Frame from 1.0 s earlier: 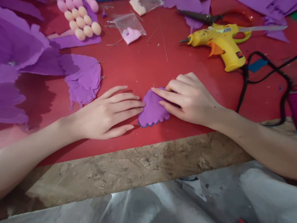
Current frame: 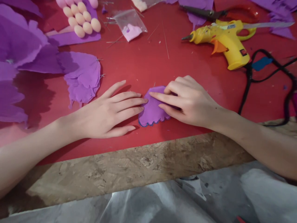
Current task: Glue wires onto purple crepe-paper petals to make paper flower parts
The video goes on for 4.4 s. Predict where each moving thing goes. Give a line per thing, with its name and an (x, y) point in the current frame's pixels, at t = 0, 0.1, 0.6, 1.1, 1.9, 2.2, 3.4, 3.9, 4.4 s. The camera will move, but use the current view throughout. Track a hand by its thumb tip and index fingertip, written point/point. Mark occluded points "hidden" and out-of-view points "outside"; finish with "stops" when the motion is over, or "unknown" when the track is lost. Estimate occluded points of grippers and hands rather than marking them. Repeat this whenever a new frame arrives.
thin white floral wire: (166, 42) (166, 42) (166, 42) (166, 42) (166, 42) (166, 42) (166, 42) (164, 36) (162, 30)
left hand: (135, 125)/(143, 113) (135, 126)/(143, 112) (135, 126)/(143, 113) (135, 126)/(142, 112) (134, 126)/(144, 113) (133, 121)/(144, 108) (135, 122)/(147, 97) (130, 117)/(148, 100) (137, 122)/(148, 97)
right hand: (159, 104)/(146, 94) (158, 106)/(145, 97) (159, 103)/(147, 92) (157, 127)/(144, 120) (157, 131)/(141, 122) (165, 103)/(153, 102) unknown

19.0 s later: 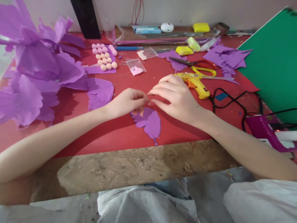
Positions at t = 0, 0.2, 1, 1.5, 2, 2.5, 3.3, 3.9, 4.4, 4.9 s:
purple wing-shaped crepe-paper petal: (148, 121) (148, 121) (148, 121) (151, 118) (151, 118) (152, 119) (149, 118) (148, 118) (150, 124) (154, 125)
thin white floral wire: (148, 99) (150, 103) (163, 118) (165, 121) (168, 128) (162, 114) (155, 119) (153, 132) (160, 139) (153, 126)
left hand: (143, 101)/(146, 107) (146, 103)/(145, 111) (143, 119)/(146, 119) (147, 120)/(145, 120) (142, 115)/(141, 118) (142, 112)/(140, 112) (144, 107)/(141, 108) (142, 106)/(150, 109) (144, 112)/(145, 113) (145, 115)/(148, 120)
right hand: (149, 98)/(144, 98) (151, 99)/(147, 101) (168, 111)/(168, 116) (169, 113)/(169, 118) (172, 116)/(173, 121) (165, 111)/(164, 116) (159, 114)/(155, 121) (159, 120)/(154, 125) (162, 123)/(159, 131) (159, 112)/(154, 117)

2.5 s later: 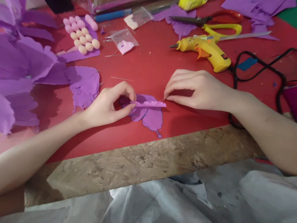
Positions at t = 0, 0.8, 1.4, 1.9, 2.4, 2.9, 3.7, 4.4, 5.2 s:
purple wing-shaped crepe-paper petal: (148, 110) (145, 109) (144, 108) (148, 115) (153, 116) stops
thin white floral wire: (161, 102) (152, 109) (151, 126) (160, 133) (151, 118) (150, 117) (152, 112) stops
left hand: (133, 103)/(131, 103) (136, 95)/(133, 97) (133, 95)/(146, 96) (137, 102)/(140, 103) (139, 106)/(145, 110) (147, 125)/(148, 110) (144, 124)/(152, 116) (144, 125)/(151, 116) (147, 128)/(152, 113)
right hand: (165, 97)/(164, 103) (156, 102)/(152, 111) (156, 110)/(152, 117) (162, 113)/(159, 123) (156, 100)/(151, 106) (152, 102)/(147, 108) (157, 97)/(155, 102) (156, 98)/(152, 103) (155, 104)/(153, 102)

